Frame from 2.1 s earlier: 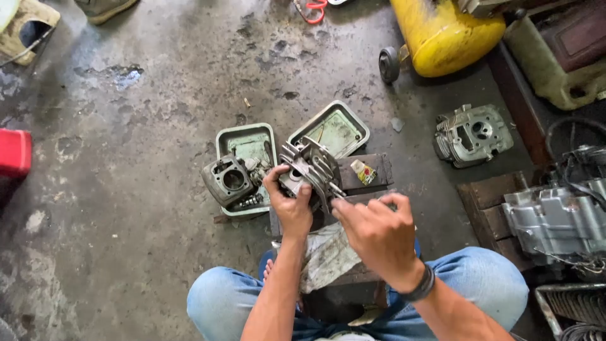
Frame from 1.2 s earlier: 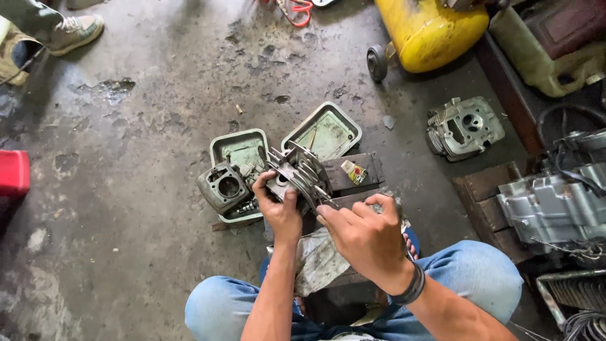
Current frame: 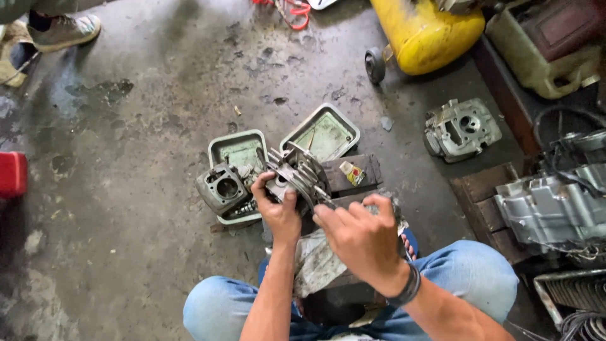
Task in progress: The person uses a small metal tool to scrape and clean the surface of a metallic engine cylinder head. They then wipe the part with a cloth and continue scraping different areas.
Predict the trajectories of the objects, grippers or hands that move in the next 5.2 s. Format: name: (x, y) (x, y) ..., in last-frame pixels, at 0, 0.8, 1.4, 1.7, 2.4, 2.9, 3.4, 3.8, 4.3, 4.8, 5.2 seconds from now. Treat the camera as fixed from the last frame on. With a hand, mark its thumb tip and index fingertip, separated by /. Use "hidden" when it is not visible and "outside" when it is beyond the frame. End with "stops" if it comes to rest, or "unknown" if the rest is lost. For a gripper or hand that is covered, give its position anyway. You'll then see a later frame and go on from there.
left hand: (287, 189)/(274, 176) (295, 192)/(272, 177) (294, 191)/(277, 176) (294, 191)/(278, 177) (292, 191)/(271, 176) (287, 189)/(267, 176) (297, 190)/(273, 176) (303, 189)/(278, 174) (304, 190)/(277, 174) (298, 188)/(275, 173) (293, 186)/(271, 174)
right hand: (315, 215)/(319, 210) (323, 209)/(322, 207) (318, 212)/(323, 211) (325, 216)/(322, 218) (322, 208)/(321, 207) (319, 211)/(320, 208) (320, 212)/(322, 208) (327, 213)/(330, 209) (324, 210)/(325, 209) (322, 206)/(326, 207) (319, 210)/(324, 210)

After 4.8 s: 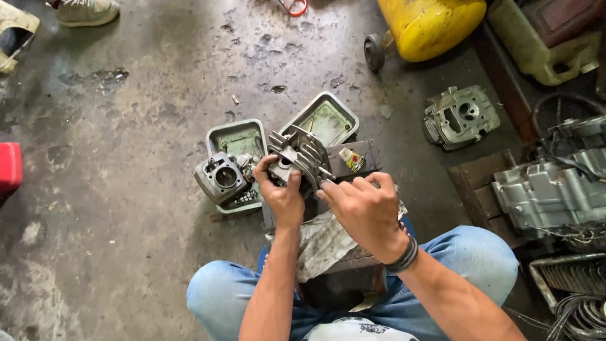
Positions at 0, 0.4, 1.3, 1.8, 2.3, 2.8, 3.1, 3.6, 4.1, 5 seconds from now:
finned metal engine cylinder head: (299, 161) (297, 160) (295, 162) (287, 161) (293, 160) (303, 161) (301, 160) (302, 159) (298, 160) (304, 159)
left hand: (298, 171)/(274, 158) (293, 170)/(271, 158) (289, 169)/(267, 160) (271, 163)/(259, 160) (296, 167)/(271, 158) (312, 173)/(284, 159) (311, 172)/(282, 157) (311, 173)/(281, 157) (302, 170)/(277, 156) (315, 166)/(286, 152)
right hand: (322, 189)/(326, 190) (318, 192)/(323, 193) (316, 188)/(321, 188) (322, 198)/(313, 192) (328, 197)/(326, 192) (333, 192)/(332, 188) (331, 191)/(331, 189) (330, 195)/(331, 193) (329, 191)/(332, 188) (332, 188)/(334, 187)

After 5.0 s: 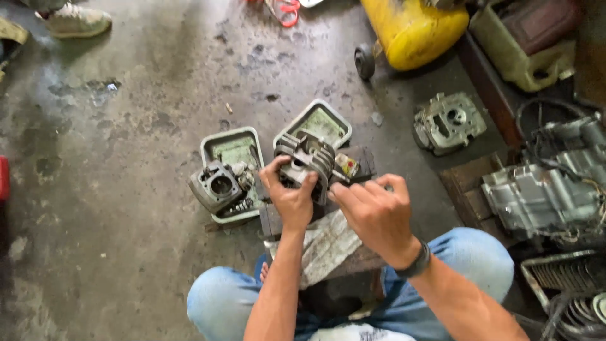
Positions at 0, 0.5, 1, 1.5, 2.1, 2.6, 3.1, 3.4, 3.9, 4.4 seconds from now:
finned metal engine cylinder head: (305, 165) (307, 166) (296, 164) (288, 168) (287, 170) (279, 176) (293, 204) (295, 211) (286, 207) (286, 189)
small metal scraping tool: (333, 188) (338, 186) (376, 184) (338, 199) (328, 203) (337, 193) (342, 204) (341, 203) (340, 201) (354, 196)
left hand: (315, 172)/(287, 159) (321, 174)/(290, 158) (293, 165)/(273, 154) (273, 164)/(259, 147) (275, 167)/(259, 146) (256, 177)/(256, 159) (246, 193)/(259, 167) (243, 193)/(258, 170) (249, 188)/(260, 165) (251, 182)/(258, 160)
right hand: (333, 193)/(335, 192) (335, 191)/(336, 190) (391, 170)/(379, 178) (341, 201)/(343, 198) (341, 206)/(335, 203) (338, 196)/(341, 194) (340, 212)/(355, 215) (345, 211)/(356, 217) (342, 201)/(347, 206) (356, 182)/(355, 191)

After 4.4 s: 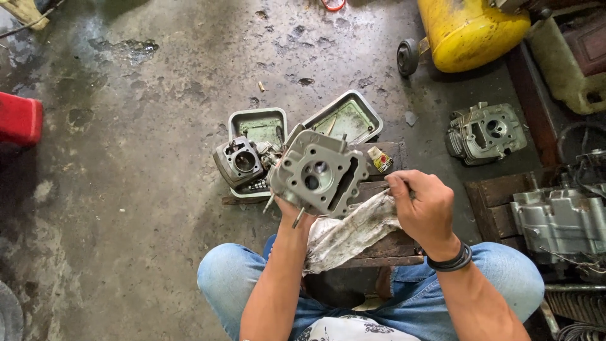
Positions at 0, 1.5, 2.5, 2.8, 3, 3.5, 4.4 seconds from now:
finned metal engine cylinder head: (318, 172) (329, 155) (337, 156) (335, 156) stops
small metal scraping tool: (387, 189) (356, 186) (361, 184) (359, 183) (357, 182) stops
left hand: (285, 161)/(294, 139) (332, 150)/(314, 144) (346, 150)/(321, 143) (342, 149)/(319, 145) (336, 148)/(314, 143) (333, 146)/(312, 144) (331, 143)/(312, 142)
right hand: (392, 175)/(388, 185) (372, 192)/(362, 188) (360, 174)/(364, 178) (363, 177)/(367, 183) (362, 177)/(364, 183) (357, 172)/(360, 179) (358, 173)/(366, 184)

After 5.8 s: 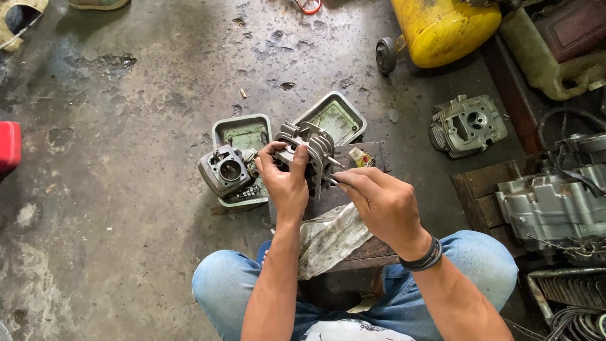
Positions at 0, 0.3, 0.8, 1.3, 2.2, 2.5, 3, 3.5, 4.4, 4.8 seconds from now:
right hand: (342, 180)/(335, 177) (341, 182)/(332, 179) (339, 177)/(338, 177) (335, 177)/(336, 176) (335, 174)/(335, 172) (331, 173)/(330, 172) (330, 174)/(328, 175) (334, 174)/(330, 174) (336, 173)/(329, 173) (331, 176)/(326, 175)

